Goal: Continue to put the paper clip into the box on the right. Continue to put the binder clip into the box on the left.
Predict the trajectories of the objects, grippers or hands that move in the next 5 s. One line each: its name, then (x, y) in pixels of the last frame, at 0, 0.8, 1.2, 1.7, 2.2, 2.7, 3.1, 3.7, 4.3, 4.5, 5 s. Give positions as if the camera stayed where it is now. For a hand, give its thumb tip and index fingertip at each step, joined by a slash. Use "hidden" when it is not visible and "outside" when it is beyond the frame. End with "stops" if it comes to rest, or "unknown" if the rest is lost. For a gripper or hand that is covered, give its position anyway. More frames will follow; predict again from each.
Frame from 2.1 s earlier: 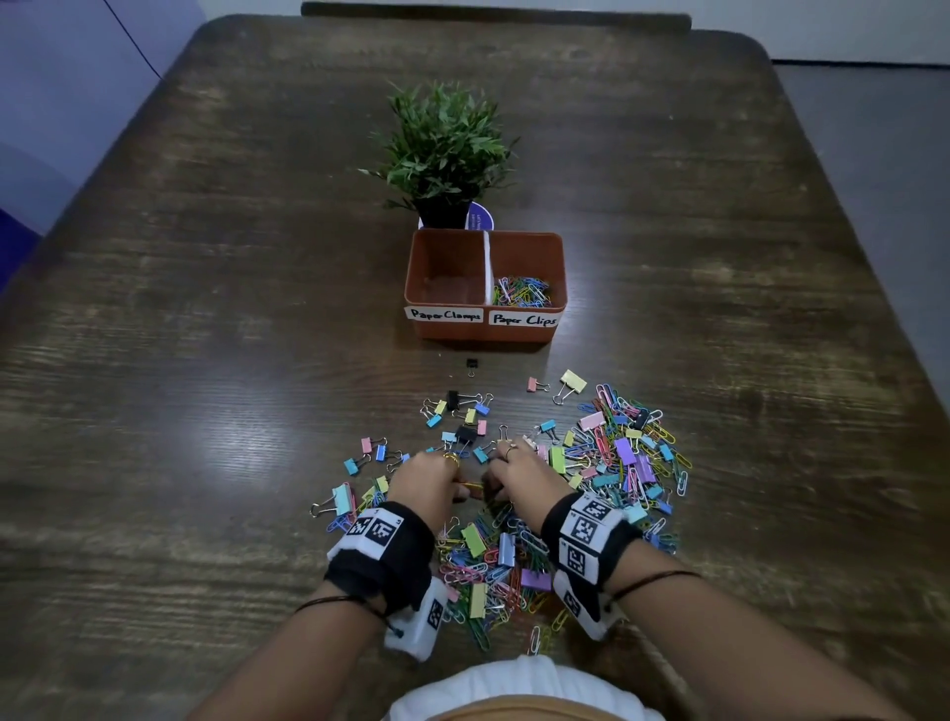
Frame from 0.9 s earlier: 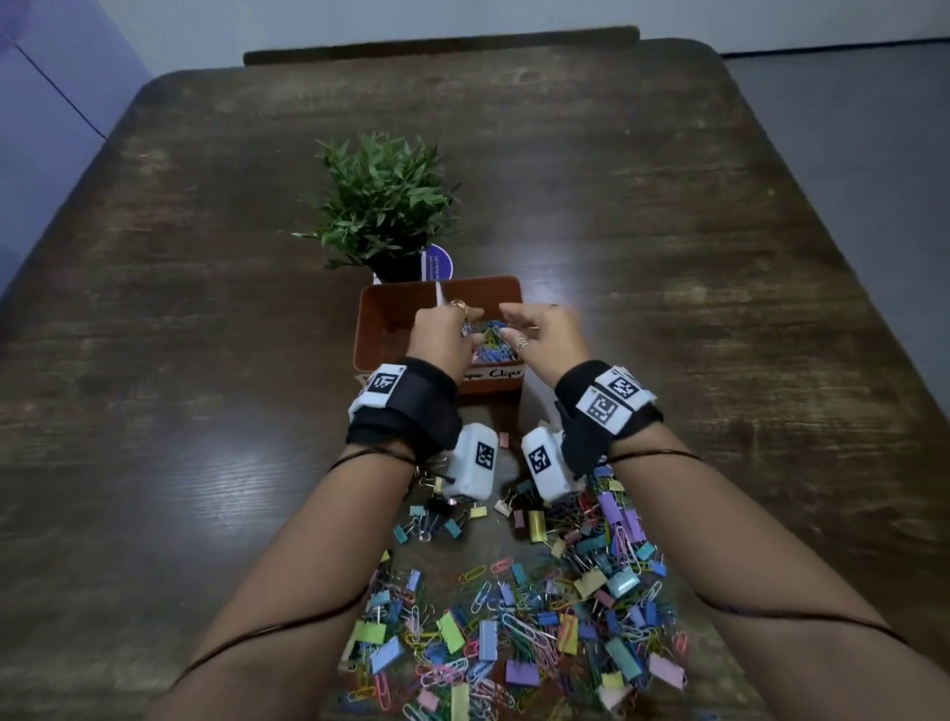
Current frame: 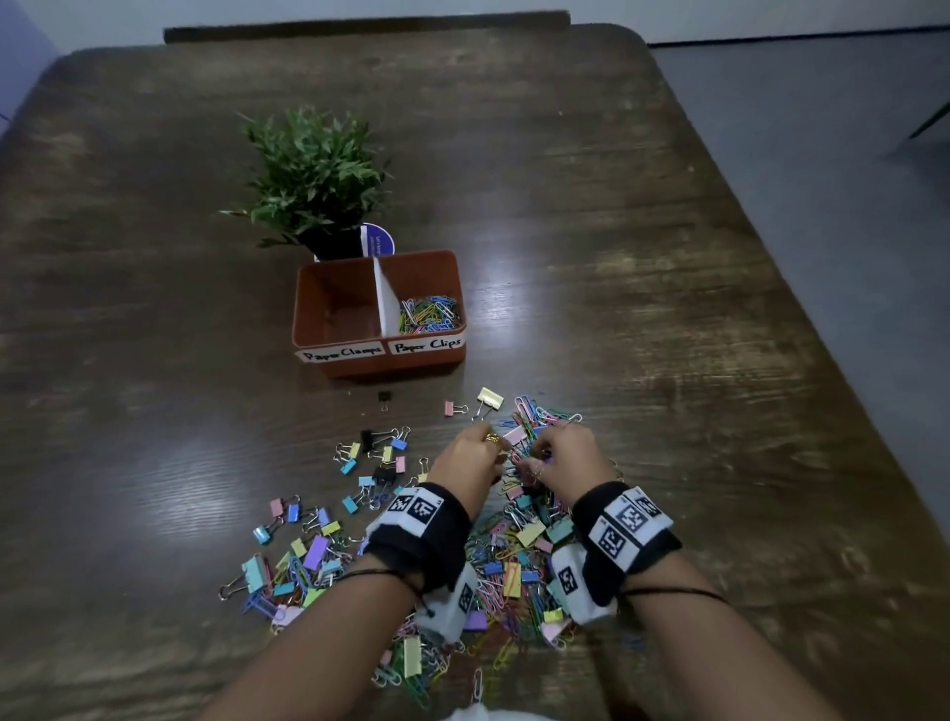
red paper clip: hidden hidden (556, 434) (516, 372) hidden hidden hidden hidden hidden hidden hidden
light blue paper clip: hidden hidden hidden hidden hidden hidden hidden hidden (503, 388) (482, 358) hidden
left hand: (506, 460)/(505, 440) (513, 470)/(498, 463) (508, 448)/(511, 435) (468, 364)/(475, 350) (394, 299)/(404, 287) (511, 398)/(530, 391) (524, 428)/(527, 408) (529, 424)/(519, 413) (494, 391)/(499, 392) (470, 363)/(476, 365) (416, 302)/(404, 304)
right hand: (521, 463)/(532, 457) (549, 465)/(553, 470) (555, 443)/(555, 446) (521, 385)/(517, 381) (442, 302)/(439, 289) (588, 435)/(552, 417) (559, 420)/(571, 431) (559, 407)/(558, 411) (571, 409)/(557, 407) (546, 378)/(529, 376) (450, 312)/(435, 295)

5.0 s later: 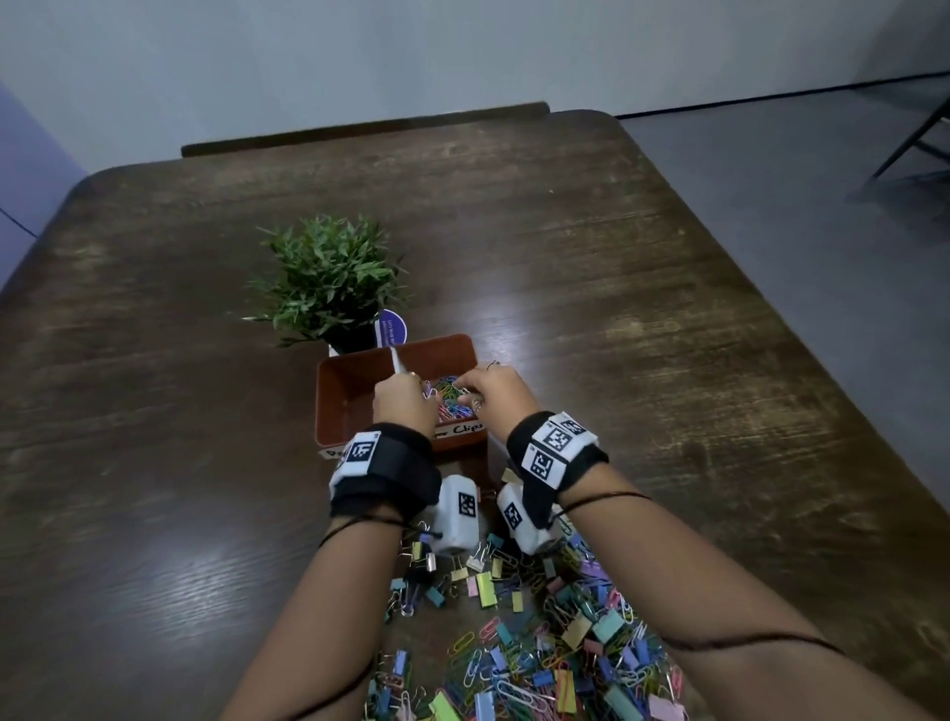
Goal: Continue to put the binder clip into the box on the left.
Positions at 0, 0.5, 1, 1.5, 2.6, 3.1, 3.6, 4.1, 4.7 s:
yellow paper clip: hidden hidden hidden hidden (492, 494) (487, 492) (451, 394) hidden hidden
white paper clip: hidden hidden hidden hidden (560, 502) (519, 515) (489, 405) hidden hidden
left hand: (437, 391)/(424, 392) (535, 521)/(544, 514) (566, 537)/(557, 498) (582, 531)/(570, 503) (496, 504)/(494, 506) (493, 504)/(502, 508) (453, 404)/(458, 406) (458, 427)/(460, 396) (519, 574)/(510, 550)
right hand: (471, 398)/(455, 381) (567, 518)/(576, 483) (604, 505)/(589, 508) (618, 506)/(612, 501) (561, 508)/(563, 508) (519, 510)/(518, 506) (493, 416)/(492, 413) (515, 442)/(501, 434) (549, 562)/(540, 547)

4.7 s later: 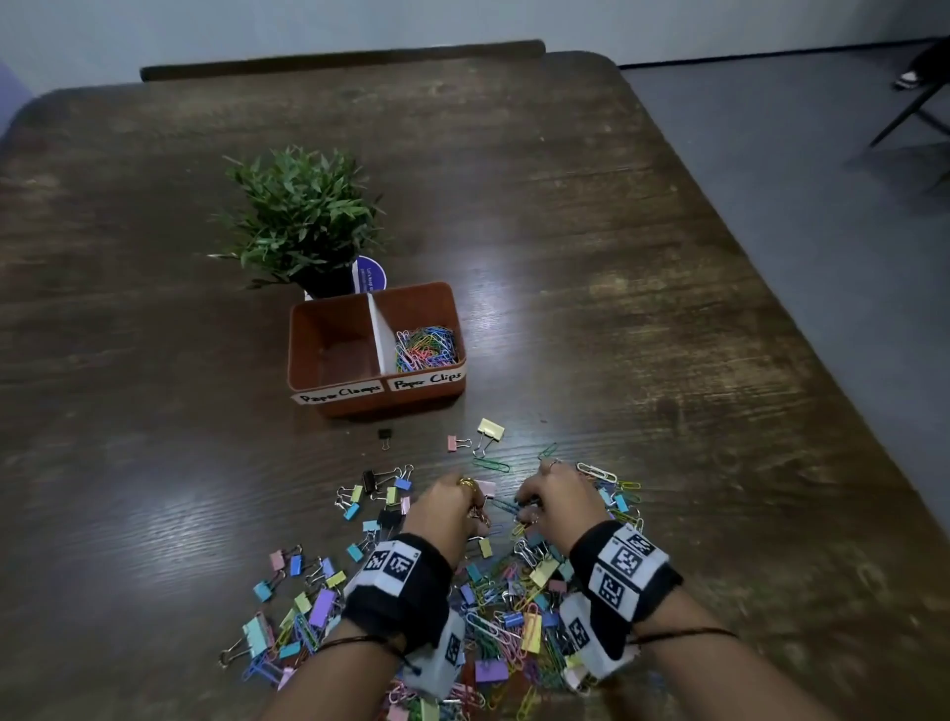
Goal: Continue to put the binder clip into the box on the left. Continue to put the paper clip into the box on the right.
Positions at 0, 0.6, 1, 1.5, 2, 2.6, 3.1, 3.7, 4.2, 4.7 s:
pink binder clip: (485, 488) (485, 488) (499, 462) (520, 482) stops
green paper clip: (491, 464) (491, 464) (491, 464) (491, 464) (491, 464) (491, 464) (487, 497) (506, 484) (523, 472) (424, 350)
left hand: (490, 518)/(483, 496) (468, 488)/(462, 491) (467, 502)/(459, 511) (459, 497)/(462, 493) (458, 497)/(469, 479) (458, 500)/(469, 474) (439, 527)/(437, 534) (454, 523)/(450, 521) (456, 522)/(456, 511) (445, 502)/(439, 505)
right hand: (520, 507)/(512, 494) (524, 512)/(503, 497) (525, 502)/(500, 463) (521, 507)/(504, 499) (516, 515)/(501, 488) (524, 474)/(506, 440) (511, 486)/(498, 470) (533, 494)/(519, 476) (518, 472)/(514, 469) (437, 354)/(429, 349)

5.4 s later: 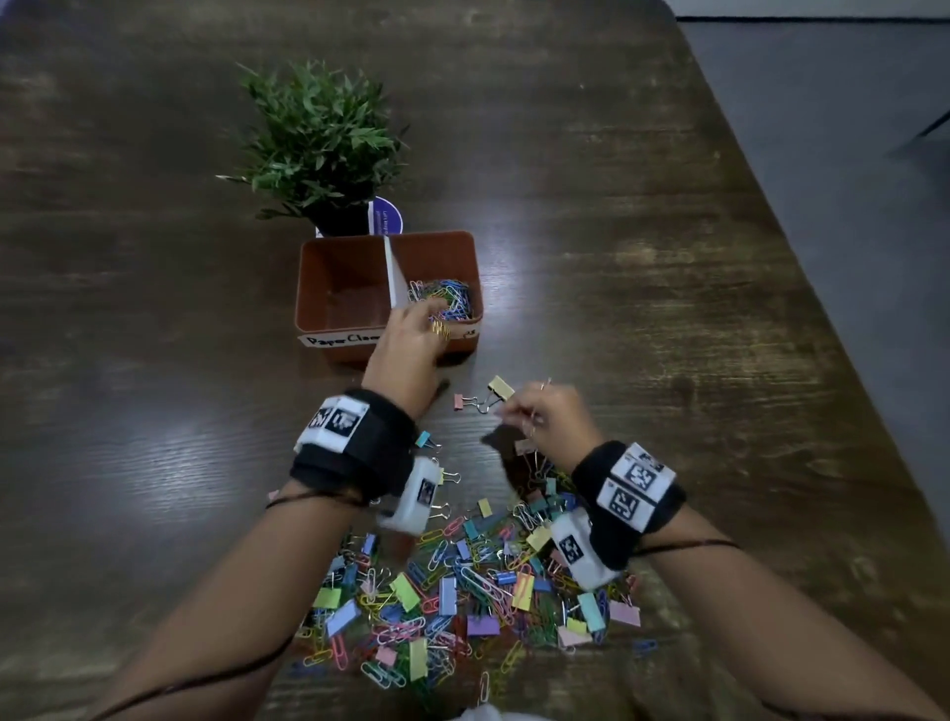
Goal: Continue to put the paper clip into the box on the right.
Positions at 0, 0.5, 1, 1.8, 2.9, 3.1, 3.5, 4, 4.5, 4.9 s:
left hand: (431, 360)/(444, 346) (459, 533)/(461, 519) (436, 541)/(450, 523) (434, 526)/(437, 523) (326, 406)/(342, 377) (291, 552)/(302, 528) (273, 587)/(256, 555) (313, 586)/(313, 561) (310, 581)/(309, 571) (316, 568)/(307, 563)
right hand: (510, 419)/(499, 415) (527, 489)/(520, 482) (521, 504)/(511, 516) (503, 518)/(493, 515) (427, 349)/(424, 321) (415, 479)/(398, 469) (360, 573)/(337, 567) (374, 549)/(361, 528) (399, 528)/(366, 500) (403, 522)/(389, 508)

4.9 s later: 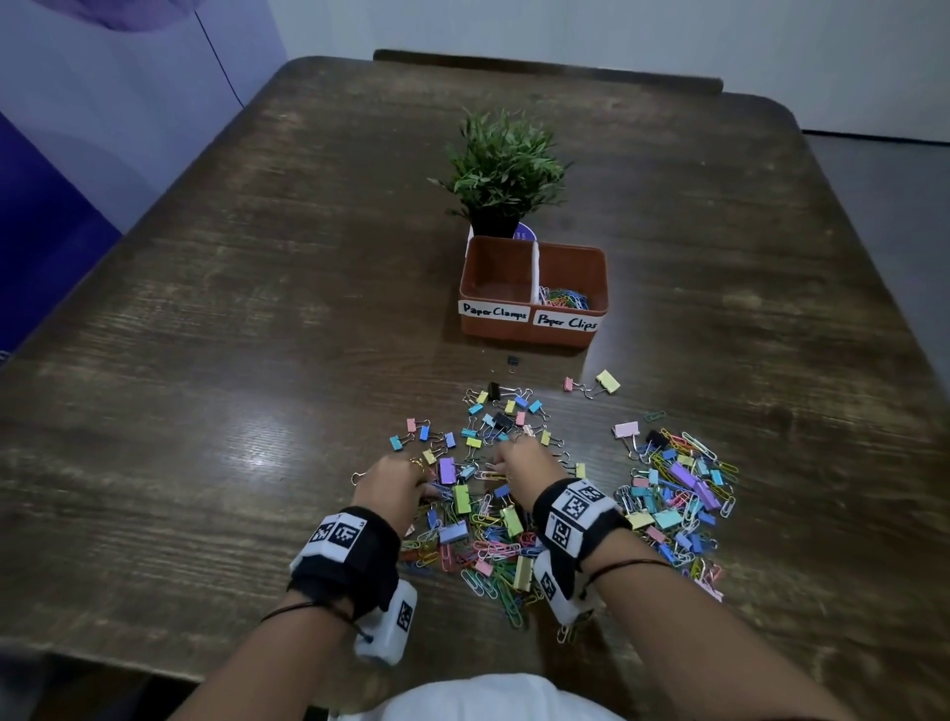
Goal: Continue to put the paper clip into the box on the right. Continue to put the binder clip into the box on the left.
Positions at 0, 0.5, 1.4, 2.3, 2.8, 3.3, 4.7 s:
left hand: (441, 479)/(430, 478) (432, 469)/(427, 471) (438, 472)/(434, 488) (557, 282)/(567, 258) (657, 471)/(653, 468) (645, 498)/(660, 485) (646, 527)/(642, 505)
right hand: (511, 468)/(498, 456) (509, 463)/(508, 460) (554, 438)/(538, 436) (586, 296)/(586, 272) (686, 487)/(673, 479) (667, 501)/(669, 473) (690, 530)/(675, 512)

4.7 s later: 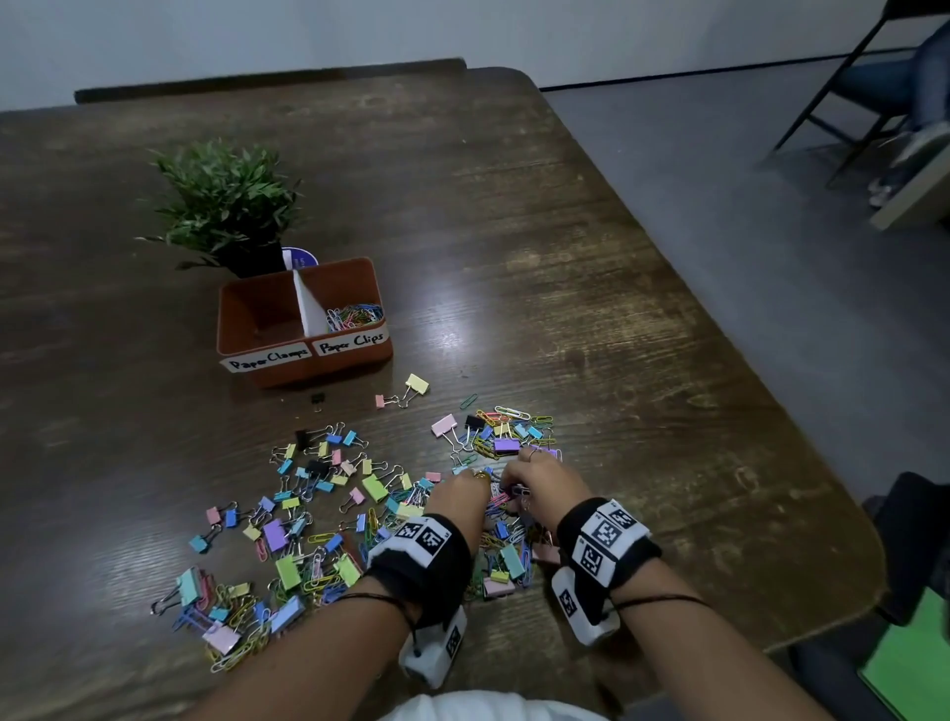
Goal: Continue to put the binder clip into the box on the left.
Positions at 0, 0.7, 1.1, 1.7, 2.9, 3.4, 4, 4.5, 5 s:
blue paper clip: hidden hidden (461, 470) (372, 353) hidden hidden hidden hidden hidden
small blue binder clip: hidden hidden hidden hidden hidden hidden hidden (398, 372) (413, 398)
left hand: (482, 513)/(477, 492) (467, 491)/(473, 488) (454, 467)/(448, 461) (367, 360)/(366, 353) (477, 501)/(475, 480) (465, 477)/(470, 469) (437, 427)/(439, 426) (363, 338)/(370, 336) (415, 398)/(401, 413)
right hand: (520, 498)/(503, 487) (527, 488)/(520, 484) (528, 486)/(525, 485) (420, 343)/(420, 341) (497, 475)/(501, 456) (512, 458)/(510, 451) (492, 448)/(492, 449) (416, 375)/(417, 372) (423, 400)/(424, 397)

